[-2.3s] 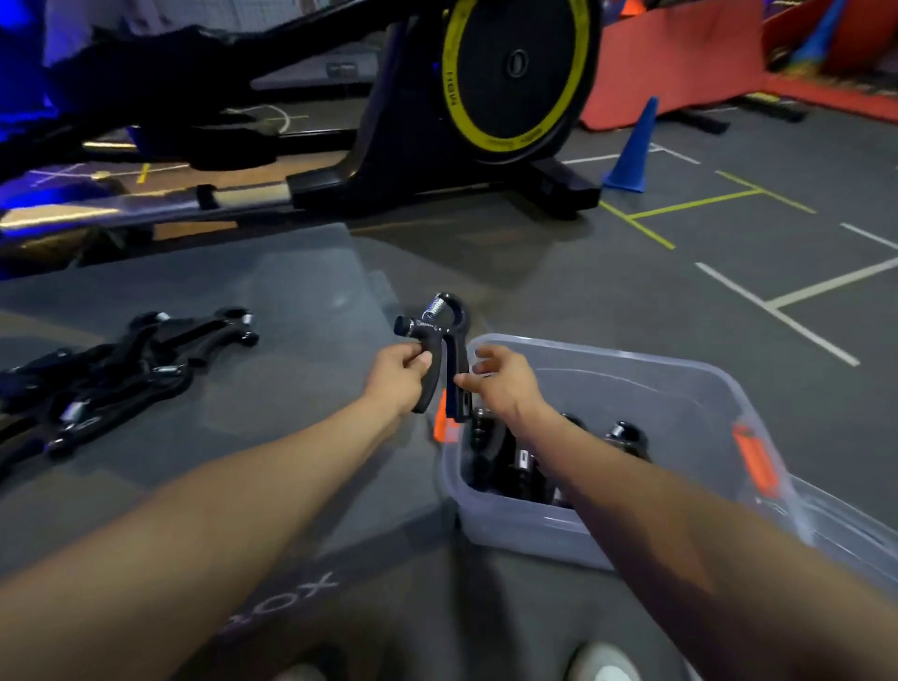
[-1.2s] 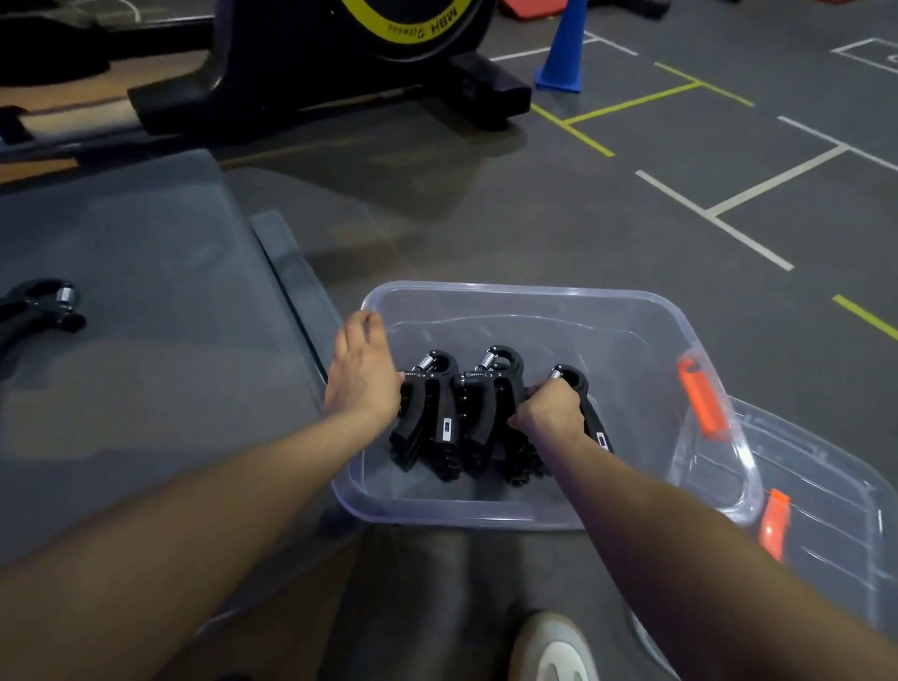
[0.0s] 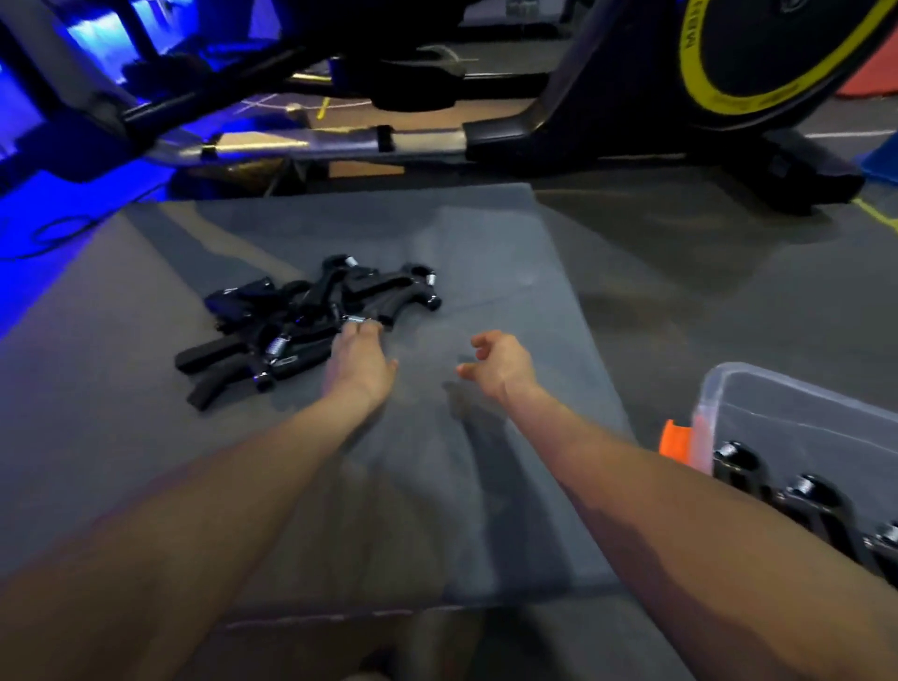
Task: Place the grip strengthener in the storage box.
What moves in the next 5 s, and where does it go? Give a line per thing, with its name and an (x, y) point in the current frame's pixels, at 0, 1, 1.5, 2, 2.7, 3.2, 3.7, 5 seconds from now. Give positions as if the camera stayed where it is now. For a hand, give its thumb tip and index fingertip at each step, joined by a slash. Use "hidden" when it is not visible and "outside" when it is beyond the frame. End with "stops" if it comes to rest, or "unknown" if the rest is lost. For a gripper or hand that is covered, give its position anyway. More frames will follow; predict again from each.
black grip strengthener: (323, 334) (417, 327) (679, 324) outside outside (892, 576) outside outside
black grip strengthener: (241, 364) (241, 364) (241, 364) hidden hidden hidden hidden (239, 384)
left hand: (393, 358)/(376, 328) (427, 348)/(413, 339) (731, 337)/(698, 333) outside outside (890, 603)/(877, 533) (721, 456)/(707, 410) (274, 410)/(252, 376)
right hand: (457, 369)/(474, 345) (468, 362)/(483, 343) (683, 379)/(702, 353) outside outside outside (799, 445)/(807, 413) (329, 390)/(344, 368)

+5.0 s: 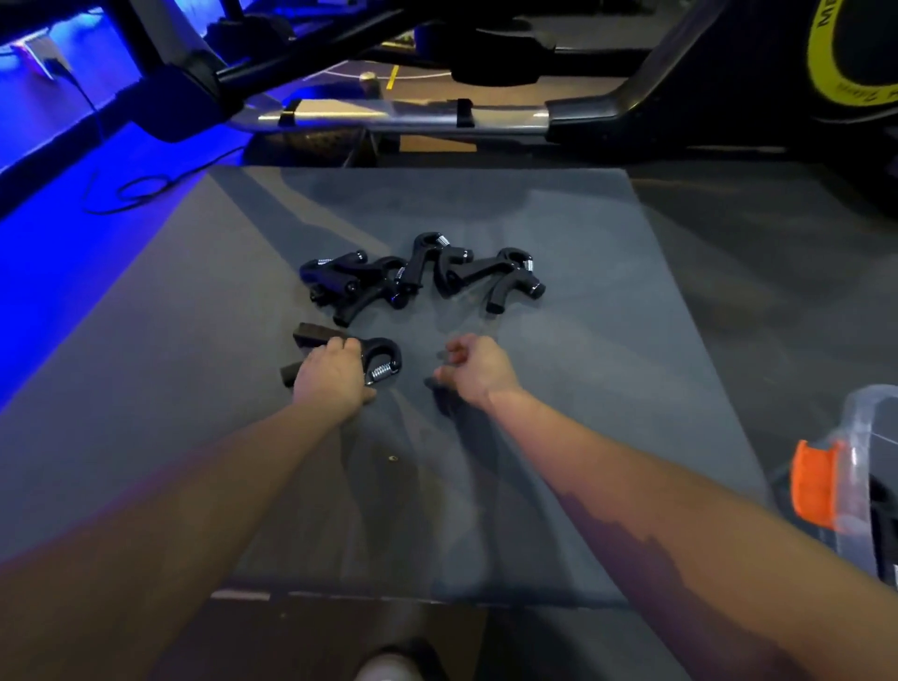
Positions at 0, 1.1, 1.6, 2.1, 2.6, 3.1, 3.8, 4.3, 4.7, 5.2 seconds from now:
black grip strengthener: (348, 359) outside outside (878, 520) stops
black grip strengthener: (498, 277) (498, 277) (498, 277) (498, 277) (498, 277) (498, 277) (550, 277) (826, 328) outside outside
left hand: (375, 388)/(353, 351) outside outside (869, 468)/(843, 412) (779, 406)/(757, 371) (532, 325)/(514, 296) (538, 280)/(528, 284) (797, 336)/(781, 339) outside outside
right hand: (436, 374)/(447, 352) outside outside (891, 544)/outside (868, 422)/(877, 393) (586, 343)/(598, 321) (621, 335)/(632, 318) (889, 376)/outside outside outside

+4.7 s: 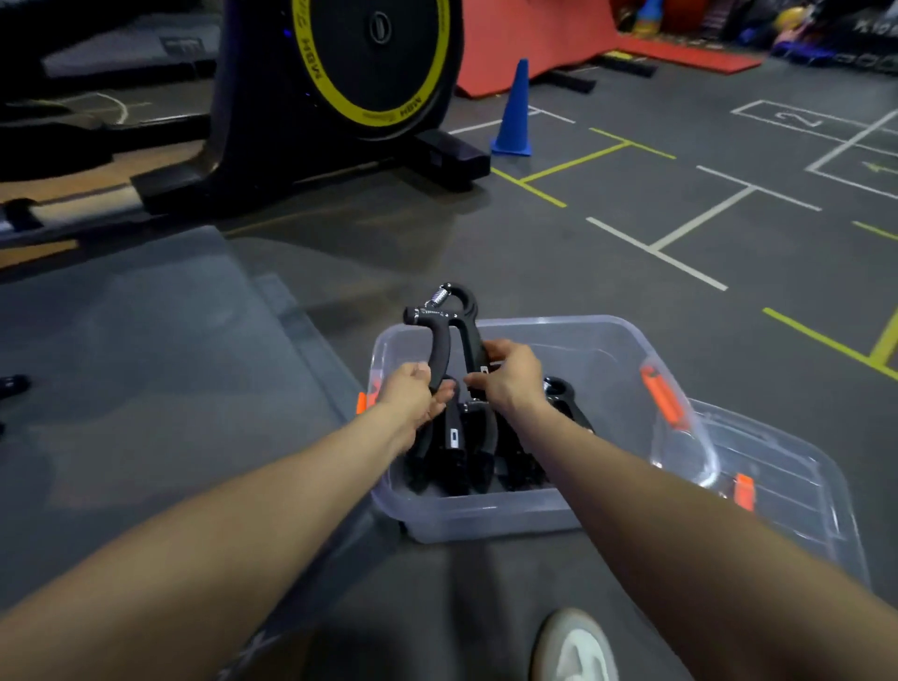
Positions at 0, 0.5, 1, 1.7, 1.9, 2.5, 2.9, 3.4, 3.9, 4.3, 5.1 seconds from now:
black grip strengthener: (449, 337) (492, 395) (494, 413) (504, 407) stops
black grip strengthener: outside outside outside outside outside outside outside (74, 357) (234, 285) (328, 284) (564, 361)
left hand: (422, 366)/(435, 364) (419, 384)/(397, 339) (416, 387)/(387, 346) (182, 388)/(161, 364) (38, 428)/(11, 406) outside outside (64, 400)/(71, 396) (180, 328)/(195, 323) (317, 331)/(309, 317) (535, 397)/(519, 365)
right hand: (467, 383)/(470, 356) (516, 422)/(513, 394) (525, 426)/(517, 409) (267, 375)/(283, 345) (146, 408)/(171, 374) (37, 441)/(57, 407) (59, 426)/(78, 395) (137, 375)/(152, 381) (232, 313)/(240, 306) (339, 304)/(352, 283) (580, 402)/(576, 378)

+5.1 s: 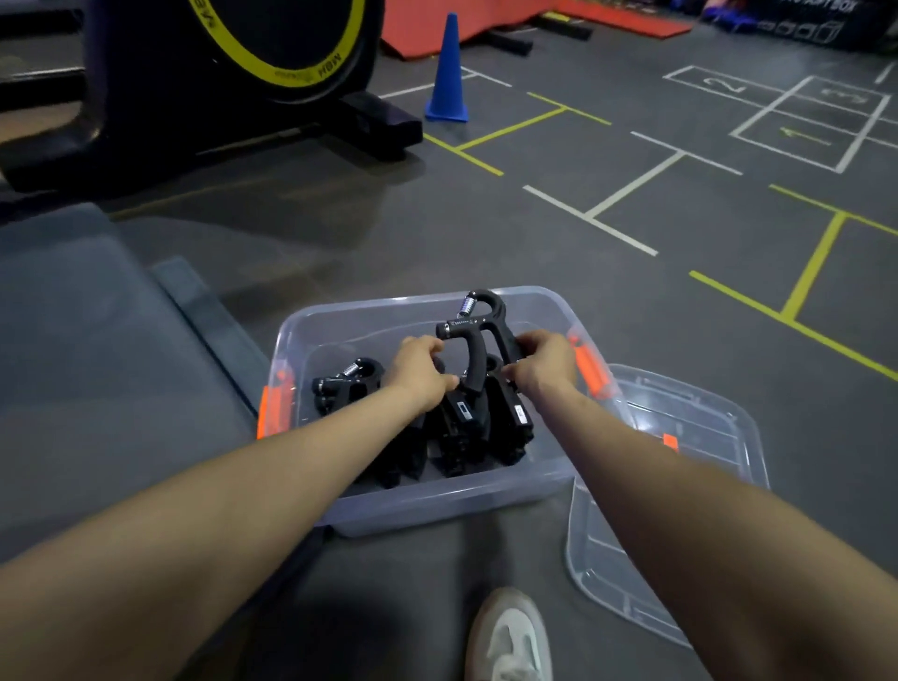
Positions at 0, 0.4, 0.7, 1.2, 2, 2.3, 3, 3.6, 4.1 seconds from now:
black grip strengthener: (484, 337) (497, 385) stops
black grip strengthener: outside outside outside outside outside outside outside outside (152, 256)
left hand: (456, 377)/(440, 344) (472, 411)/(451, 368) (464, 406)/(445, 364) (188, 368)/(173, 337) outside outside outside outside (121, 280)/(114, 285)
right hand: (503, 378)/(499, 354) (529, 398)/(519, 384) (516, 390)/(519, 365) (236, 376)/(255, 343) outside outside outside (8, 277)/(45, 290) (179, 264)/(226, 238)

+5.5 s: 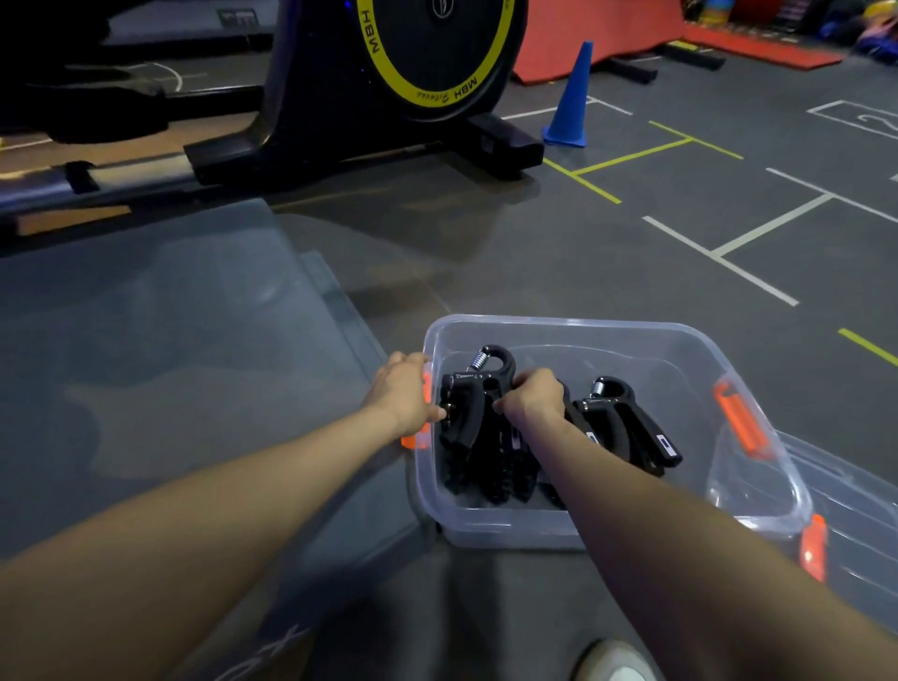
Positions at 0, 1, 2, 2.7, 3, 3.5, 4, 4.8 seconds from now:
black grip strengthener: outside outside outside (402, 288) (525, 308) (591, 372) (565, 409) (556, 415)
left hand: (445, 411)/(425, 353) (56, 409)/(30, 384) outside (378, 311)/(398, 317) (504, 333)/(518, 330) (547, 417)/(534, 378) (529, 441)/(517, 401) (561, 408)/(548, 362)
right hand: (498, 401)/(501, 393) (155, 401)/(179, 373) (91, 389)/(114, 361) (419, 317)/(441, 286) (534, 354)/(546, 319) (603, 404)/(607, 379) (598, 429)/(597, 404) (605, 388)/(615, 361)

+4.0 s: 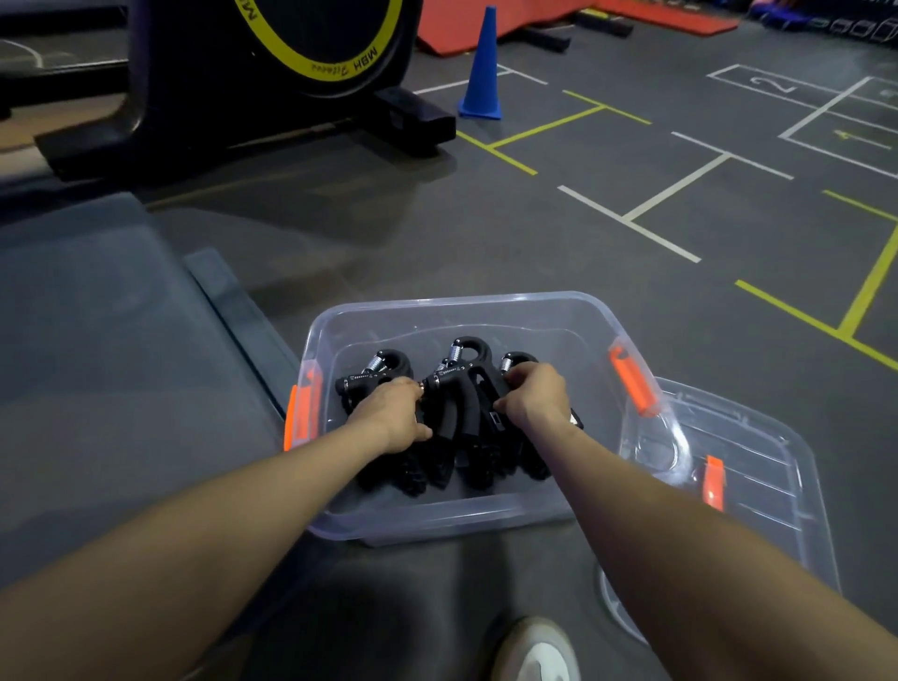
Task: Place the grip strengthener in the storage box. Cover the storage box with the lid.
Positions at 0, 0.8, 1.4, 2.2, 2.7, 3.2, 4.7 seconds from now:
clear plastic lid with orange handle: (714, 498) (714, 498) (714, 498) (693, 512) (813, 483) outside (481, 374)
left hand: (431, 428)/(420, 387) (453, 391)/(441, 344) (774, 472)/(755, 420) (735, 616)/(725, 569) outside/(894, 438) outside (546, 463)/(529, 425)
right hand: (500, 406)/(498, 381) (499, 364)/(509, 336) (803, 447)/(815, 427) (855, 661)/(837, 647) outside outside (619, 448)/(601, 420)

